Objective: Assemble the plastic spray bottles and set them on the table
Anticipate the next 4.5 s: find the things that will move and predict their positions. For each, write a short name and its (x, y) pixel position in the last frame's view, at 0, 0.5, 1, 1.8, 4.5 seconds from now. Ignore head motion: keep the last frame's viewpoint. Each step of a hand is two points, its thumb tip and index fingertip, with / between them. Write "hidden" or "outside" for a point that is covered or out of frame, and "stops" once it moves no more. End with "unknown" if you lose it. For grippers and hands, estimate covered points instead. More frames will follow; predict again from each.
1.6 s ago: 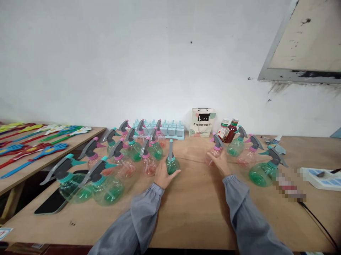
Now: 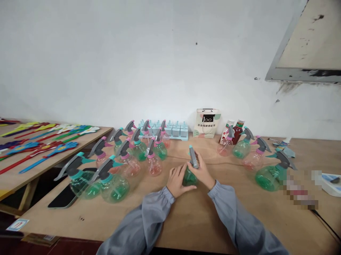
green spray bottle with teal trigger: (191, 172) (199, 172) (197, 171) (197, 172) (237, 158)
pink spray bottle: (154, 164) (154, 164) (163, 163) (167, 163) (167, 163)
left hand: (196, 188)/(188, 163) (153, 157)/(127, 151) (169, 165)/(160, 157) (171, 165)/(163, 158) (171, 166)/(163, 158)
right hand: (187, 163)/(190, 151) (198, 153)/(195, 150) (198, 151)/(195, 147) (199, 153)/(194, 149) (232, 157)/(241, 152)

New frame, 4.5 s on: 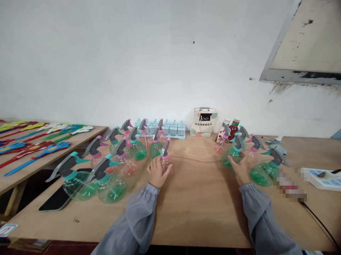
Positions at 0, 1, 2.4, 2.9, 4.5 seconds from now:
pink spray bottle: (165, 161) (187, 174) (193, 171) (194, 172) (240, 171)
green spray bottle with pink trigger: (156, 147) (156, 147) (161, 155) stops
left hand: (168, 164)/(161, 157) (187, 181)/(181, 164) (165, 162)/(156, 153) stops
right hand: (229, 155)/(237, 150) (181, 164)/(186, 148) (191, 152)/(190, 151) (192, 153)/(190, 152) (247, 155)/(249, 154)

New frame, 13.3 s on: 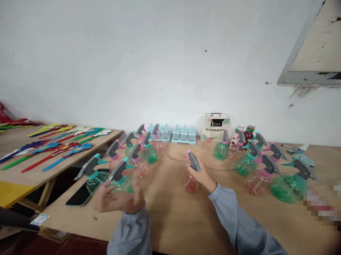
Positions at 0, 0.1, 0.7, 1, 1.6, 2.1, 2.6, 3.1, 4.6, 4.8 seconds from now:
pink spray bottle: hidden (192, 179) (199, 175) (200, 178) (198, 180) (198, 180) (196, 177) (205, 172) (229, 164) (228, 163)
green spray bottle with teal trigger: (124, 181) (125, 186) (177, 164) (175, 161) (173, 161) (173, 161) (173, 161) (174, 161) (174, 162) (182, 165)
left hand: (141, 175)/(110, 174) (127, 175)/(90, 178) (183, 167)/(175, 155) (181, 166)/(170, 153) (179, 166)/(168, 155) (179, 166)/(168, 155) (179, 166)/(168, 154) (179, 166)/(168, 154) (180, 166)/(169, 154) (184, 170)/(179, 156)

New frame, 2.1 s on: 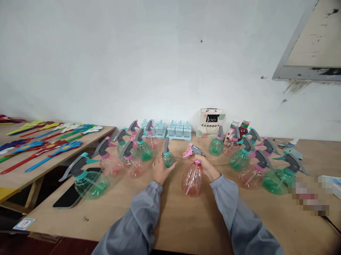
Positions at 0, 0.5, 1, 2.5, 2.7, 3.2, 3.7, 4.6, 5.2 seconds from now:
pink spray bottle: (192, 176) (190, 174) (199, 169) (223, 159) stops
green spray bottle with teal trigger: (168, 158) (168, 158) (168, 158) (169, 158) (177, 162) (193, 173) (196, 171) (191, 172) (192, 174)
pink spray bottle: (133, 165) (133, 165) (133, 165) (133, 165) (133, 165) (133, 165) (146, 162) (165, 157) (165, 156)
left hand: (174, 162)/(162, 151) (174, 162)/(162, 151) (174, 162)/(162, 151) (174, 162)/(163, 151) (179, 167)/(173, 153) (172, 166)/(164, 155) unknown
right hand: (192, 158)/(189, 155) (192, 157)/(189, 154) (199, 149)/(200, 151) (219, 164)/(234, 160) (206, 172)/(215, 164) (189, 158)/(189, 152) (195, 153)/(193, 150) (192, 152)/(189, 149) (193, 152)/(189, 150)

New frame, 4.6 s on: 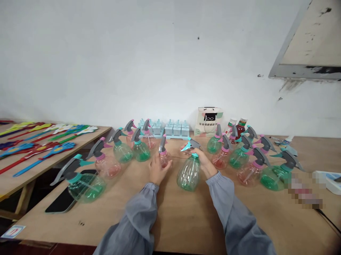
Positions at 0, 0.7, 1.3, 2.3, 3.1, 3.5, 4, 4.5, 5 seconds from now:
green spray bottle with teal trigger: (189, 171) (190, 173) (190, 171) (232, 174) stops
pink spray bottle: (163, 157) (163, 156) (163, 157) (163, 156) (175, 160) (187, 168) (187, 170) (192, 171) (191, 172)
green spray bottle with teal trigger: (141, 149) (141, 149) (141, 149) (141, 149) (141, 149) (141, 149) (141, 149) (159, 161) (159, 160)
left hand: (169, 161)/(159, 151) (169, 161)/(160, 151) (169, 161)/(160, 151) (169, 161)/(159, 151) (176, 166)/(171, 154) (183, 173)/(176, 159) (150, 148)/(137, 143) (166, 165)/(155, 156) (166, 166)/(155, 155)
right hand: (191, 151)/(187, 148) (191, 151)/(187, 149) (194, 150)/(191, 149) (236, 158)/(239, 158) (200, 171)/(205, 161) (180, 157)/(181, 146) (185, 153)/(184, 149) (194, 151)/(191, 150) (193, 152)/(191, 150)

